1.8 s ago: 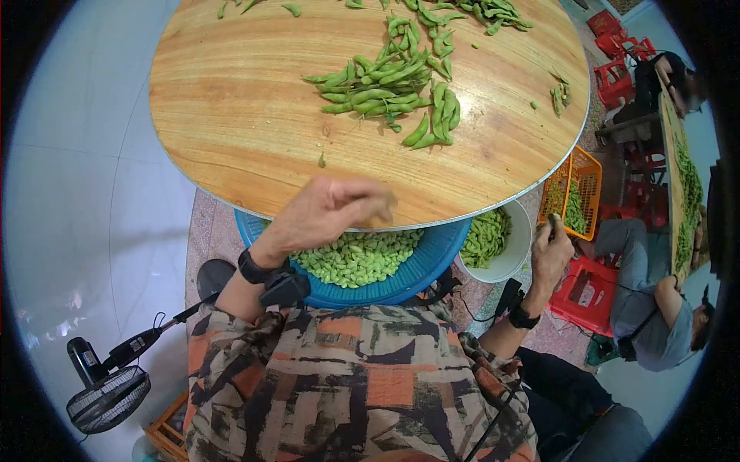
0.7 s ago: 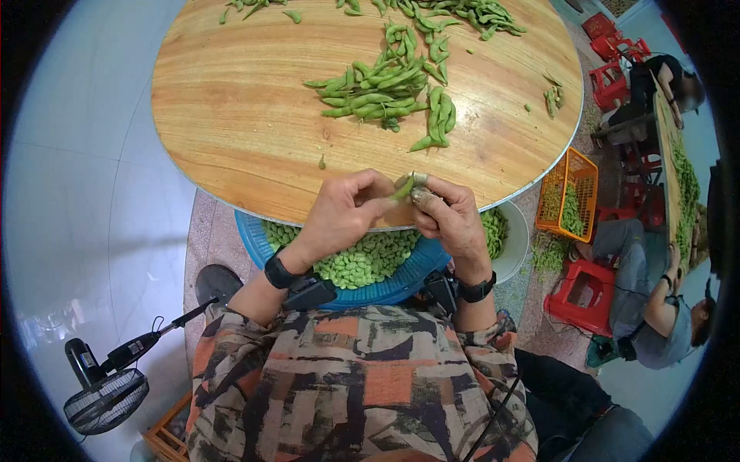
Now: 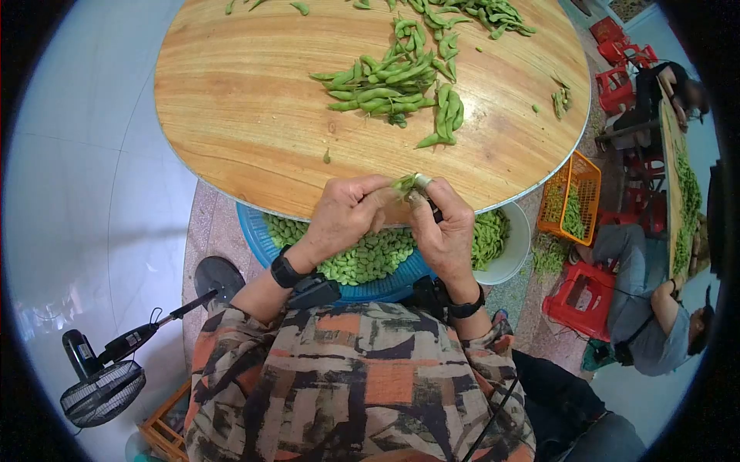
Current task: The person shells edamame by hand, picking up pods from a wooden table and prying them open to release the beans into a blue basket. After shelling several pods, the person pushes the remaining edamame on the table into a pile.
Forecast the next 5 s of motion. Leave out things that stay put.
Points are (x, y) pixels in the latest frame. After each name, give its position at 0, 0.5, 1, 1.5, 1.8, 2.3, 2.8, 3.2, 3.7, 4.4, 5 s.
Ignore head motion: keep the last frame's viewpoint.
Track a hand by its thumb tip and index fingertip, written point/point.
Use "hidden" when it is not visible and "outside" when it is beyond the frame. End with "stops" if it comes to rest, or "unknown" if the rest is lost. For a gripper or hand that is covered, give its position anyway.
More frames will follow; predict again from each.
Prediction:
green edamame pod: (405, 185) (393, 194) (510, 234) hidden hidden hidden hidden hidden hidden hidden hidden
green edamame pod: (429, 140) (429, 140) (429, 140) (441, 156) (410, 174) (416, 180) (401, 175) (398, 173) (514, 216) hidden hidden
left hand: (390, 195)/(398, 198) (384, 193)/(402, 190) (399, 231)/(401, 230) (422, 166)/(419, 160) (399, 182)/(390, 180) (413, 185)/(404, 188) (395, 172)/(415, 162) (389, 172)/(410, 159) (376, 251)/(388, 253) (390, 169)/(413, 145) (384, 173)/(391, 147)
right hand: (415, 200)/(412, 187) (408, 201)/(405, 184) (520, 241)/(517, 227) (470, 188)/(461, 173) (421, 180)/(408, 183) (425, 188)/(420, 181) (408, 192)/(409, 176) (411, 187)/(413, 169) (523, 225)/(522, 208) (528, 213)/(528, 199) (446, 191)/(442, 175)

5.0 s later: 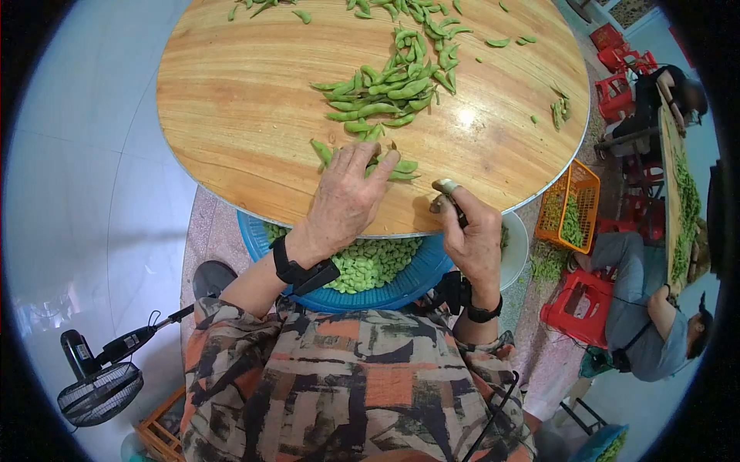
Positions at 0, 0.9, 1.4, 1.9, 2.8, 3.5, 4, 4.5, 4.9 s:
green edamame pod: (401, 176) (409, 177) (395, 190) (397, 205) (380, 187) (384, 190) (532, 232) hidden hidden
green edamame pod: (404, 166) hidden hidden (398, 181) hidden hidden (403, 180) (412, 169) (410, 181)
left hand: (383, 184)/(391, 159) (395, 188)/(400, 173) (384, 209)/(388, 199) (387, 217)/(387, 206) (369, 192)/(377, 187) (380, 200)/(398, 180) (389, 200)/(390, 186) (389, 187)/(397, 174) (391, 192)/(387, 184)
right hand: (444, 203)/(441, 187) (434, 191)/(423, 176) (414, 198)/(403, 185) (416, 205)/(399, 196) (394, 201)/(388, 185) (403, 199)/(400, 179) (543, 235)/(550, 223) (445, 201)/(439, 183) (415, 199)/(399, 194)

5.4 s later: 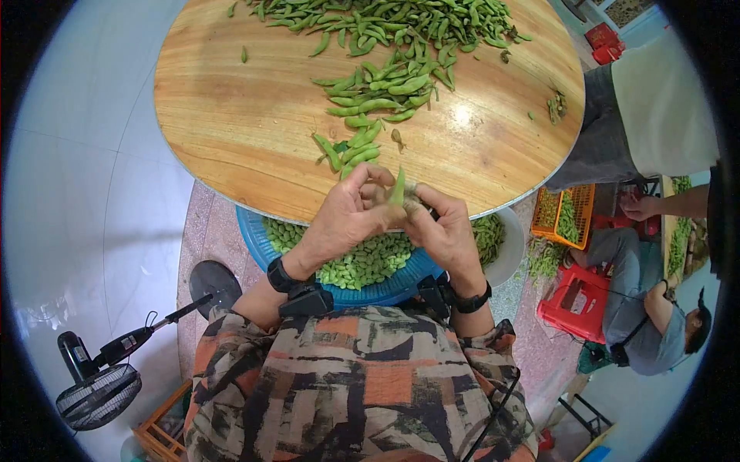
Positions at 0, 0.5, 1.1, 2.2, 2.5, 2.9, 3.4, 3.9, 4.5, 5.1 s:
green edamame pod: (398, 188) (392, 190) (525, 225) hidden hidden hidden hidden hidden hidden hidden
green edamame pod: (369, 165) (369, 165) (371, 164) (398, 196) (406, 205) (401, 198) (424, 212) hidden hidden hidden
green edamame pod: (362, 157) (362, 157) (362, 157) (362, 157) (362, 157) (362, 157) (362, 157) (369, 154) (399, 180) (403, 202)
left hand: (394, 197)/(393, 186) (381, 205)/(392, 181) (367, 182)/(366, 166) (387, 201)/(386, 196) (396, 206)/(398, 215) (390, 201)/(402, 201) (387, 226)/(400, 216) (359, 165)/(358, 150) (386, 190)/(379, 190) (403, 206)/(399, 195)
right hand: (405, 208)/(392, 199) (395, 215)/(393, 199) (529, 235)/(530, 224) (410, 209)/(400, 192) (414, 214)/(405, 197) (413, 209)/(411, 187) (438, 212)/(433, 196) (525, 225)/(526, 212) (406, 193)/(391, 187) (414, 219)/(409, 205)

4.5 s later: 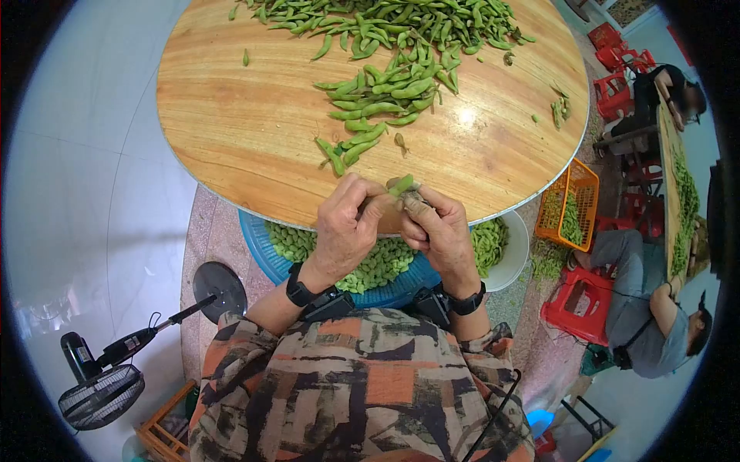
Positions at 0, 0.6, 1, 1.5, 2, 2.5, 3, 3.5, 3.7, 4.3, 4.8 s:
green edamame pod: (401, 186) (407, 210) (401, 205) (386, 188) (468, 212) hidden hidden hidden hidden hidden hidden
green edamame pod: (358, 150) (358, 150) (358, 150) (358, 150) (358, 150) (368, 145) (357, 160) (377, 148) (401, 163) (448, 164) (429, 174)
left hand: (389, 195)/(381, 195) (406, 211)/(402, 200) (396, 209)/(407, 204) (385, 196)/(407, 180) (388, 263)/(404, 258) (358, 157)/(357, 145) (344, 164)/(347, 150) (363, 158)/(370, 149) (385, 171)/(389, 170) (400, 158)/(394, 149) (415, 188)/(410, 199)
right hand: (409, 198)/(394, 192) (416, 225)/(411, 211) (413, 214)/(412, 199) (401, 211)/(401, 193) (476, 226)/(475, 210) (453, 192)/(453, 170) (482, 191)/(481, 179) (464, 198)/(462, 183) (415, 182)/(405, 169) (449, 177)/(437, 165) (431, 190)/(417, 183)

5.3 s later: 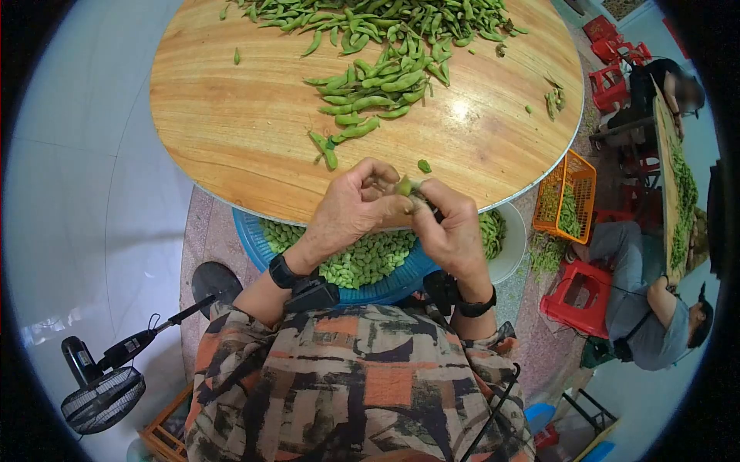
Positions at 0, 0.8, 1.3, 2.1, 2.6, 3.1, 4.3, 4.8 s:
green edamame pod: (405, 186) (380, 178) (487, 246) hidden hidden hidden hidden hidden
green edamame pod: (323, 148) (323, 148) (323, 148) (323, 148) (323, 148) (451, 129) (453, 125) (277, 132)
green edamame pod: (360, 129) (360, 129) (360, 129) (360, 129) (360, 129) (418, 118) hidden (417, 117)
dark green leaf scrap: (331, 143) (331, 143) (331, 143) (331, 143) (331, 143) (441, 135) (498, 130) (498, 130)
left hand: (401, 190)/(397, 196) (379, 185)/(396, 172) (354, 238)/(362, 234) (501, 267)/(526, 228) (345, 221)/(307, 159) (463, 212)/(460, 148) (435, 137)/(432, 125) (369, 225)/(347, 154)
right hand: (411, 205)/(407, 196) (391, 192)/(390, 178) (495, 251)/(486, 247) (575, 231)/(583, 217) (554, 222)/(559, 205) (544, 227)/(550, 210) (537, 220)/(541, 204) (514, 209)/(515, 190)

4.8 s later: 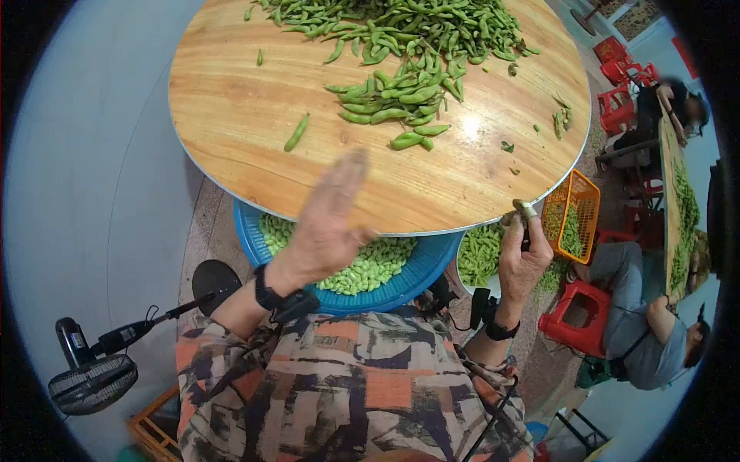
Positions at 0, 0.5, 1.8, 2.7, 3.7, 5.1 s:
green edamame pod: (297, 132) (297, 132) (361, 140) (371, 135) stops
left hand: (383, 227)/(366, 158) (554, 234)/(560, 229) (350, 171)/(345, 120) (151, 166)/(150, 167) (486, 218)/(489, 155) (538, 234)/(534, 243)
right hand: (519, 221)/(521, 203) (570, 208)/(578, 199) (553, 214)/(558, 205) (558, 209)/(563, 199) (551, 226)/(555, 213) (556, 236)/(562, 229)

